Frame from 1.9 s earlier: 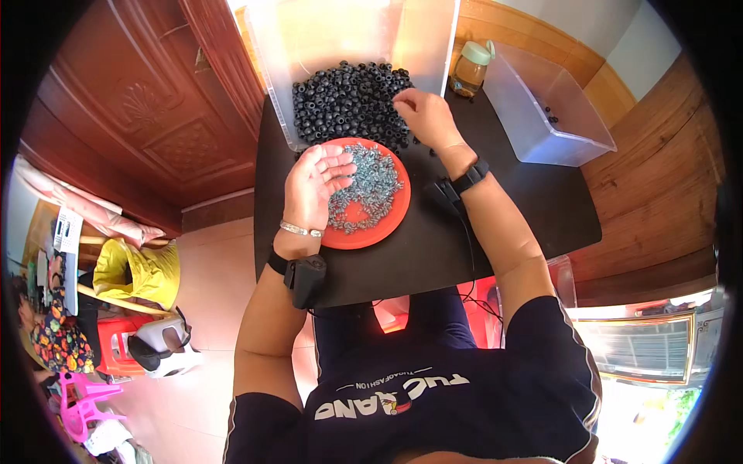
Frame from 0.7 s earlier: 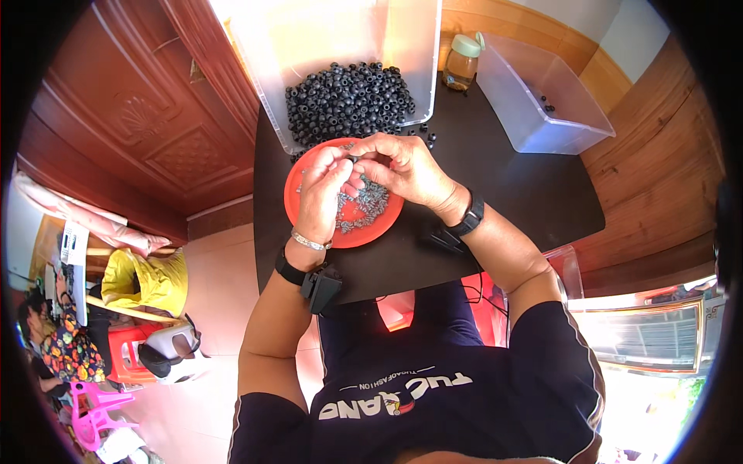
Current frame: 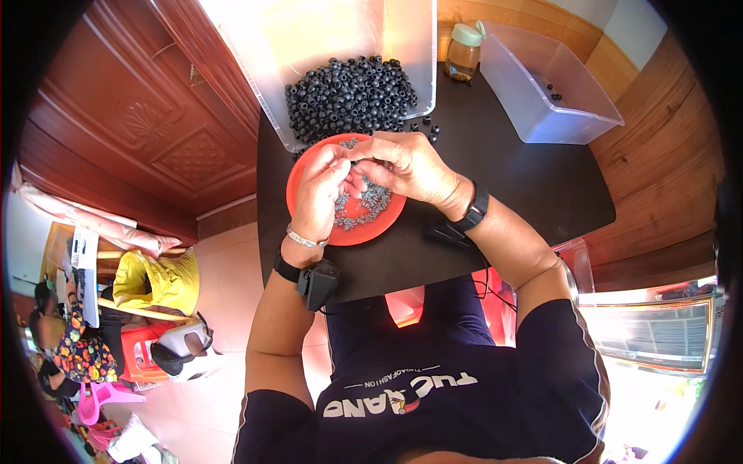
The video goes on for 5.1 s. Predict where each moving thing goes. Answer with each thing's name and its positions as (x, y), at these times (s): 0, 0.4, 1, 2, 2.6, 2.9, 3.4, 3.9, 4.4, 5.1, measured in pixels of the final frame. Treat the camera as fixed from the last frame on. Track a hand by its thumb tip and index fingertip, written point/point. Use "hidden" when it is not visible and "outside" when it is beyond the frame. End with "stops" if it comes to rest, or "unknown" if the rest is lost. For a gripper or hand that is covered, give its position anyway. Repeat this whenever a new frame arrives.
small black bead: (352, 162) (356, 164) (359, 164) (361, 165) (375, 174) (372, 172) (371, 173) (356, 163) (331, 152) (327, 146)
left hand: (342, 158)/(356, 155) (347, 160)/(360, 157) (351, 166)/(365, 161) (352, 161)/(364, 161) (368, 171)/(378, 166) (363, 168)/(372, 167) (363, 168)/(374, 168) (343, 161)/(362, 159) (318, 153)/(336, 158) (317, 147)/(330, 149)
right hand: (364, 168)/(354, 155) (368, 173)/(356, 159) (373, 142)/(367, 137) (362, 158)/(358, 157) (364, 161)/(369, 167) (365, 160)/(370, 166) (366, 164)/(371, 163) (362, 173)/(354, 157) (376, 128)/(379, 119) (357, 95)/(347, 79)

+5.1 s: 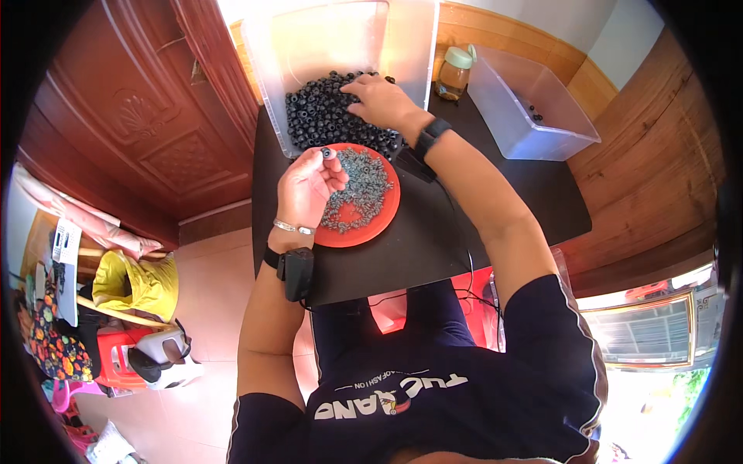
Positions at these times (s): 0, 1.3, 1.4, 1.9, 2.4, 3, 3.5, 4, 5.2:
small black bead: (326, 152) (325, 156) (325, 157) (324, 158) (325, 159) (325, 159) (325, 159) (328, 159) (343, 161)
handful of black beads: (354, 99) (435, 160) stops
left hand: (316, 153)/(329, 156) (315, 153)/(328, 159) (316, 154)/(329, 159) (316, 156)/(327, 162) (315, 157)/(327, 163) (317, 157)/(329, 163) (317, 158)/(330, 163) (317, 158)/(331, 164) (329, 159)/(344, 163)
right hand: (353, 107)/(344, 91) (428, 123)/(418, 111) (456, 120)/(448, 111) (441, 123)/(439, 114) (420, 122)/(409, 115) (438, 142)/(429, 136) (451, 119)/(447, 110) (457, 109)/(454, 106) (356, 161)/(346, 157)

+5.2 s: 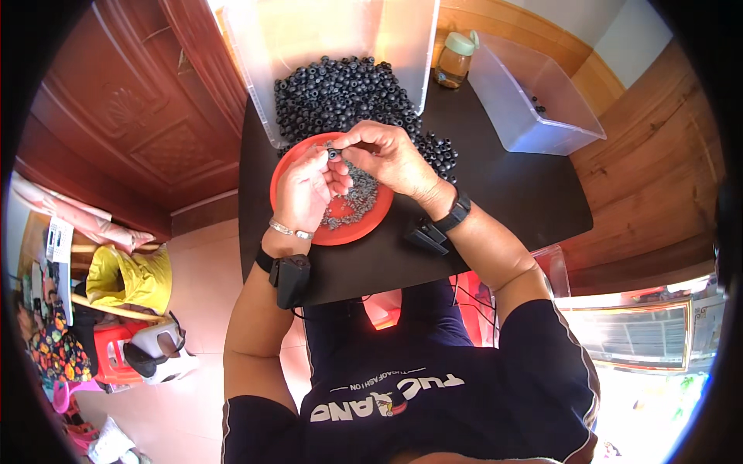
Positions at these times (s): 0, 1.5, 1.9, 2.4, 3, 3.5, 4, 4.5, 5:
right hand: (347, 153)/(336, 149) (346, 156)/(342, 146) (345, 153)/(338, 144) (349, 155)/(341, 144) (338, 171)/(331, 145) stops

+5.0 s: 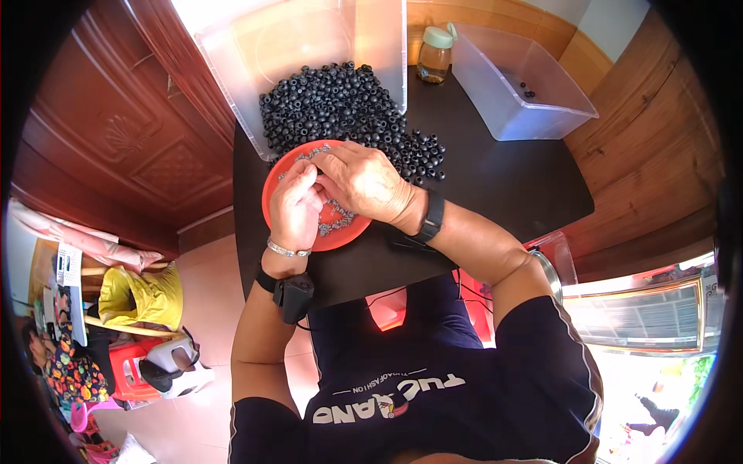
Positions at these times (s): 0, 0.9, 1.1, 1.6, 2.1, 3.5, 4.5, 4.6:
small black bead: hidden hidden hidden hidden (331, 166) (338, 196) stops
left hand: (307, 165)/(322, 159) (296, 158)/(315, 160) (298, 159)/(314, 161) (301, 162)/(320, 161) (324, 169)/(337, 168) (290, 160)/(303, 163) (325, 172)/(339, 171) (326, 172)/(338, 171)
right hand: (322, 178)/(323, 166) (383, 137)/(386, 131) (381, 142)/(384, 134) (384, 136)/(385, 127) (339, 172)/(335, 160) (400, 131)/(400, 127) (347, 179)/(334, 164) (347, 178)/(335, 162)

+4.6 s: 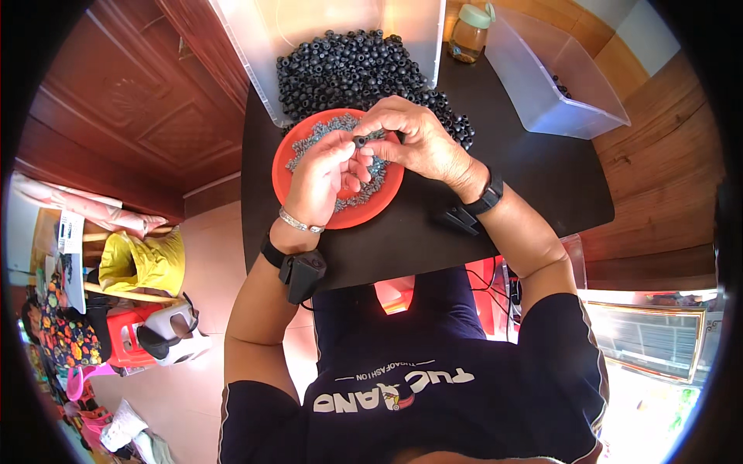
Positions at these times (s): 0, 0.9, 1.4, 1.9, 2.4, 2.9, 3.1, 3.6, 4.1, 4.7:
small black bead: (361, 142) (364, 143) (359, 145) (364, 144) (368, 147) (323, 124) (310, 119) (317, 115) hidden hidden
left hand: (346, 142)/(360, 143) (354, 143)/(367, 140) (353, 145)/(360, 137) (355, 145)/(367, 138) (357, 145)/(371, 143) (309, 125)/(325, 126) (298, 120)/(315, 122) (304, 115)/(324, 119) (377, 136)/(393, 141) (406, 110)/(413, 115)
right hand: (369, 151)/(358, 133) (368, 154)/(365, 137) (371, 156)/(357, 133) (369, 155)/(363, 137) (369, 159)/(368, 140) (366, 147)/(360, 128) (359, 177)/(356, 173) (352, 182)/(353, 173) (380, 125)/(377, 123) (386, 106)/(386, 110)

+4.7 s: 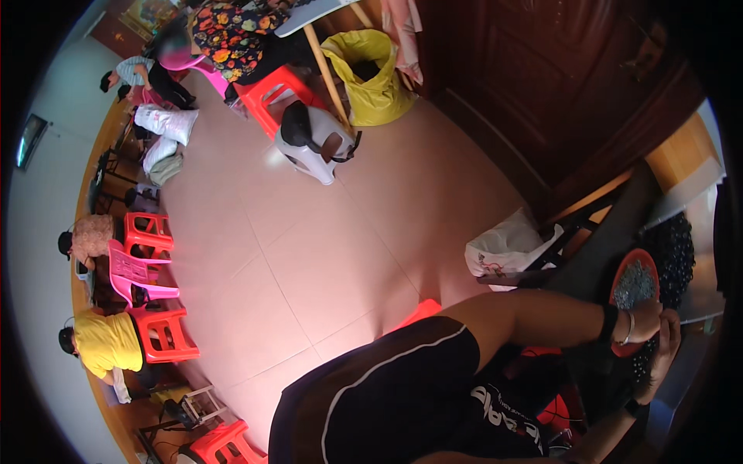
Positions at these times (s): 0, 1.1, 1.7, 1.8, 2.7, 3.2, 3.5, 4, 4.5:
small black bead: hidden hidden (658, 300) (659, 301) (657, 277) (664, 271) (656, 304) (654, 299) (655, 314)
left hand: (656, 322)/(652, 326) (657, 294)/(652, 296) (656, 294)/(654, 303) (656, 295)/(654, 303) (658, 269)/(656, 281) (664, 264)/(660, 277) (658, 295)/(652, 306) (656, 292)/(650, 303) (656, 306)/(650, 317)
right hand: (664, 320)/(660, 317) (670, 305)/(672, 301) (663, 305)/(663, 303) (662, 306)/(663, 304) (666, 313)/(673, 305) (647, 347)/(648, 345) (652, 345)/(652, 344) (645, 344)/(648, 342) (661, 325)/(665, 315)

